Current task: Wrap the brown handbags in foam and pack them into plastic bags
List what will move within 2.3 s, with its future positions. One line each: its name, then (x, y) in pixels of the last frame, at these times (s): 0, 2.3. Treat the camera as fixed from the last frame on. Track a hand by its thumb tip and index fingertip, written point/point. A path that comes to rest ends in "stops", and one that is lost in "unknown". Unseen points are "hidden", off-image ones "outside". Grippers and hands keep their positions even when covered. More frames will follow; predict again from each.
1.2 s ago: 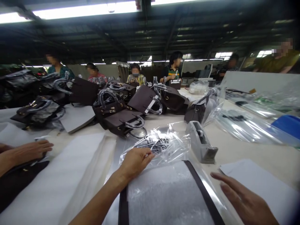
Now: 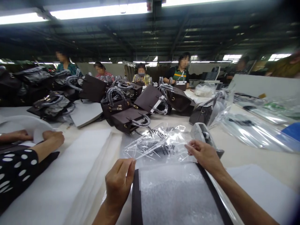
left hand: (133, 165)/(135, 163) (140, 170)/(140, 167)
right hand: (187, 146)/(190, 151) (193, 156)/(192, 160)

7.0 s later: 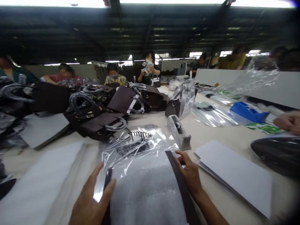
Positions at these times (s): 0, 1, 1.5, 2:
foam-wrapped brown handbag: (146, 191) (145, 181) (118, 219) (118, 219)
clear printed plastic bag: (138, 164) (139, 159) (135, 165) (133, 172)
white cardboard sheet: (237, 174) (234, 166) (206, 181) (142, 216)
left hand: (112, 178)/(106, 163) (163, 157)/(165, 158) (134, 170)/(138, 168) (126, 166)/(128, 170)
right hand: (176, 159)/(175, 157) (219, 170)/(214, 160) unknown

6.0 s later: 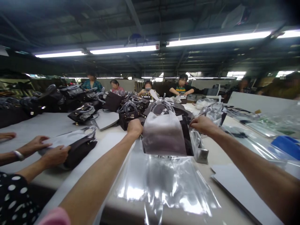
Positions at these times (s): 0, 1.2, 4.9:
foam-wrapped brown handbag: (165, 133) (157, 130) (170, 180)
clear printed plastic bag: (165, 131) (160, 127) (166, 178)
left hand: (143, 124)/(140, 124) (134, 94)/(131, 96) (196, 186)/(187, 168)
right hand: (194, 127)/(190, 128) (191, 98)/(189, 100) (169, 149)/(165, 140)

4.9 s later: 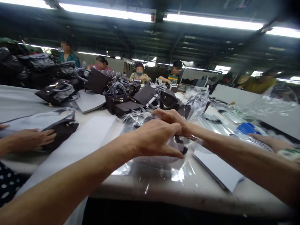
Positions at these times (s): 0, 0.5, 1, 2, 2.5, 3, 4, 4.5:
foam-wrapped brown handbag: (157, 156) (162, 149) stops
clear printed plastic bag: (155, 153) (170, 145) (173, 141) (169, 145) (167, 147) (165, 155) (161, 153) (156, 148)
white cardboard sheet: (218, 167) (218, 167) (220, 158) (224, 157) (226, 148) hidden (180, 136) (157, 156)
left hand: (183, 156)/(176, 143) (175, 151)/(182, 129) (163, 150)/(156, 155) unknown
right hand: (158, 129)/(155, 121) (214, 116)/(212, 110) (213, 165)/(209, 163) (211, 156)/(210, 159) unknown

